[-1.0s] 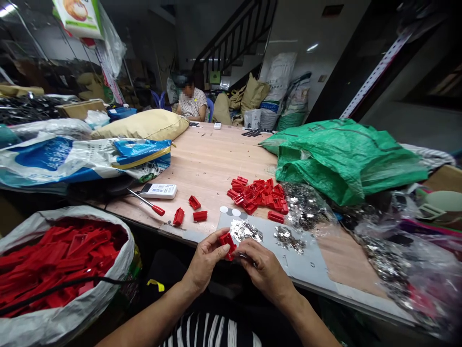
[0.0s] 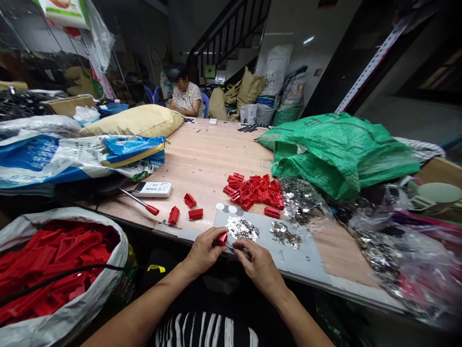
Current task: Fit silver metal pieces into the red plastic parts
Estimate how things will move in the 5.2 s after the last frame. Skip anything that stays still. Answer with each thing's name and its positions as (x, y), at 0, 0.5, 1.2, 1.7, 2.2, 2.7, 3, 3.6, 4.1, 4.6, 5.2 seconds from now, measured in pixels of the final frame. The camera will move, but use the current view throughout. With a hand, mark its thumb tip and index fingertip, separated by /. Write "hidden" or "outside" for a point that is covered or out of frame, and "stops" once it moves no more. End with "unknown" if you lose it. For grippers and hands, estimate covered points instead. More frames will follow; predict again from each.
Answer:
red plastic part: (221, 238) (221, 238) (221, 238) (221, 238) (222, 239) (217, 237) (218, 237) (225, 247) (191, 218) (188, 220) (188, 220)
red plastic part: (272, 212) (272, 212) (272, 212) (272, 212) (272, 212) (272, 212) (272, 212) (272, 212) (272, 212) (261, 212) (227, 252)
left hand: (225, 246)/(231, 230) (226, 247)/(231, 230) (225, 246)/(229, 230) (226, 246)/(228, 231) (225, 246)/(228, 232) (223, 245)/(224, 232) (224, 235)/(222, 234) (220, 236)/(222, 238) (200, 223)/(189, 207) (213, 234)/(208, 220) (227, 247)/(225, 235)
right hand: (238, 250)/(232, 248) (237, 250)/(229, 247) (237, 250)/(229, 248) (236, 249)/(228, 249) (235, 250)/(227, 249) (240, 245)/(232, 238) (239, 244)/(231, 228) (236, 239)/(226, 238) (273, 219)/(270, 210) (267, 215)/(262, 212) (274, 245)/(270, 241)

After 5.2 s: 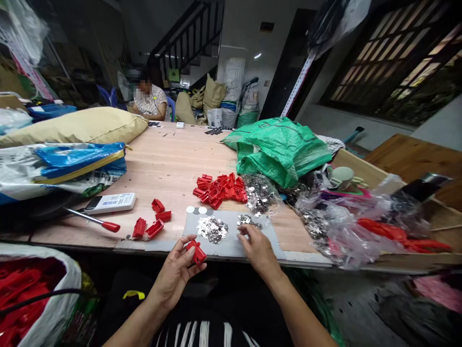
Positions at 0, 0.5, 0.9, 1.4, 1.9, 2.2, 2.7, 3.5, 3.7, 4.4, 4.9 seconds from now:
red plastic part: (196, 252) (189, 258) (194, 253) (208, 236) (213, 241) (211, 244) (210, 255) (211, 261) (209, 259) (212, 271) (203, 250)
small screwdriver: hidden hidden hidden hidden (239, 234) (232, 233) (223, 245) (223, 250) (226, 246) hidden hidden
left hand: (195, 247)/(195, 236) (199, 249)/(195, 242) (198, 246)/(197, 238) (206, 229)/(209, 228) (210, 233)/(214, 230) (207, 235)/(212, 235) (209, 241)/(212, 246) (210, 247)/(210, 251) (208, 245)/(209, 249) (212, 252)/(214, 258) (208, 253)/(209, 243)
right hand: (239, 235)/(236, 232) (253, 231)/(252, 234) (261, 237)/(261, 243) (255, 234)/(254, 235) (233, 235)/(234, 237) (224, 235)/(224, 237) (220, 244)/(216, 249) (219, 250)/(218, 258) (223, 246)/(219, 251) (217, 260)/(223, 258) (214, 252)/(213, 250)

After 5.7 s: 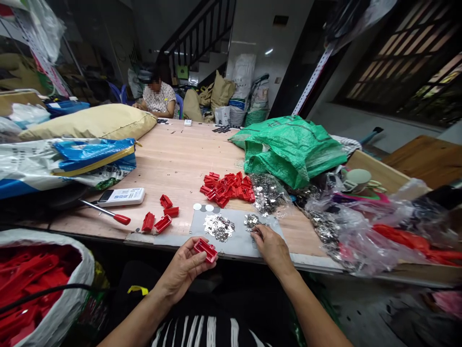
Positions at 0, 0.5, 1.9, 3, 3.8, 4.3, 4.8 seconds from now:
red plastic part: (205, 250) (202, 249) (197, 242) (201, 245) (198, 240) stops
small screwdriver: hidden hidden (235, 227) (224, 241) (216, 244) (212, 245) (209, 245)
left hand: (207, 251)/(206, 240) (209, 254)/(203, 243) (206, 247)/(199, 235) (206, 250)/(203, 234) (204, 246)/(203, 235) (204, 244)/(207, 228) (204, 244)/(207, 229)
right hand: (255, 233)/(253, 232) (245, 232)/(242, 232) (228, 228)/(226, 230) (216, 244)/(217, 246) (214, 239)/(209, 236) (214, 244)/(208, 244) (212, 244)/(206, 247)

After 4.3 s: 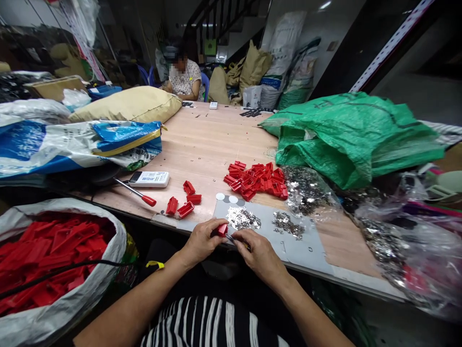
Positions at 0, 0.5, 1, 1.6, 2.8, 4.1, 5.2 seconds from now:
red plastic part: (221, 229) (221, 230) (221, 231) (221, 231) (224, 237) (220, 236) (214, 201)
left hand: (226, 238)/(231, 222) (226, 238)/(230, 223) (226, 240)/(228, 227) (226, 239)/(231, 223) (219, 227)/(225, 229) (219, 231)/(219, 230) (209, 227)/(205, 213)
right hand: (238, 241)/(230, 238) (235, 239)/(228, 241) (239, 240)/(234, 242) (233, 239)/(227, 239) (236, 234)/(225, 229) (226, 236)/(223, 230) (242, 201)/(240, 191)

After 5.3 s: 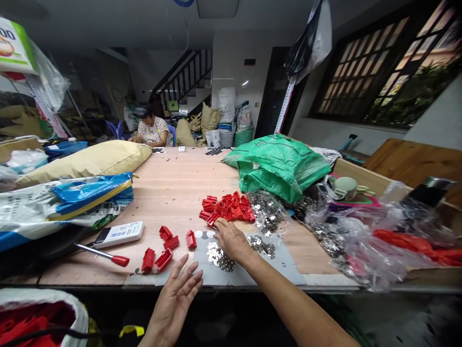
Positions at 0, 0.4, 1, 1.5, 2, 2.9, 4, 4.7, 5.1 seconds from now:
red plastic part: (191, 240) (190, 237) (180, 233) stops
red plastic part: hidden hidden hidden hidden (231, 229) (203, 285) (215, 278) (218, 284) (218, 284)
left hand: (190, 269)/(187, 255) (201, 242)/(199, 234) (190, 249)/(184, 237) (195, 256)/(191, 244) (197, 261)/(193, 250) (209, 272)/(208, 262) (217, 285)/(217, 269) (214, 295)/(219, 272) (213, 294)/(221, 273)
right hand: (217, 234)/(213, 224) (218, 234)/(214, 228) (217, 226)/(213, 220) (223, 225)/(222, 222) (230, 233)/(228, 227) (257, 251)/(254, 251) (234, 275)/(232, 278) (233, 275)/(227, 275) (229, 278)/(229, 283)

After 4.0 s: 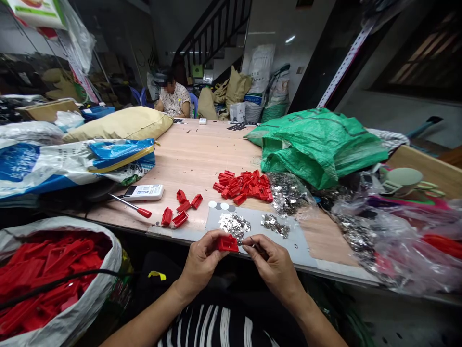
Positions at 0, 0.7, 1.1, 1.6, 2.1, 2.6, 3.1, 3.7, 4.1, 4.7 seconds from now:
red plastic part: (227, 243) (229, 248) (229, 249) (233, 255) (231, 265) (228, 264) (214, 241) (215, 243) (220, 242) (224, 241)
small screwdriver: (253, 246) (257, 243) (251, 246) (251, 245) (248, 255) (245, 259) (249, 247) (254, 236) (252, 238) (243, 250)
left hand: (229, 249)/(230, 236) (224, 256)/(232, 239) (223, 255)/(233, 240) (229, 260)/(239, 246) (235, 271)/(238, 256) (231, 273)/(228, 253) (216, 244)/(213, 228) (217, 243)/(215, 228) (222, 241)/(221, 225) (227, 243)/(227, 227)
right hand: (246, 245)/(243, 246) (245, 244)/(239, 243) (241, 246)/(240, 250) (238, 250)/(244, 247) (238, 261)/(240, 257) (238, 267)/(235, 260) (245, 239)/(245, 240) (248, 235)/(245, 235) (241, 239)/(238, 240) (232, 253)/(231, 256)

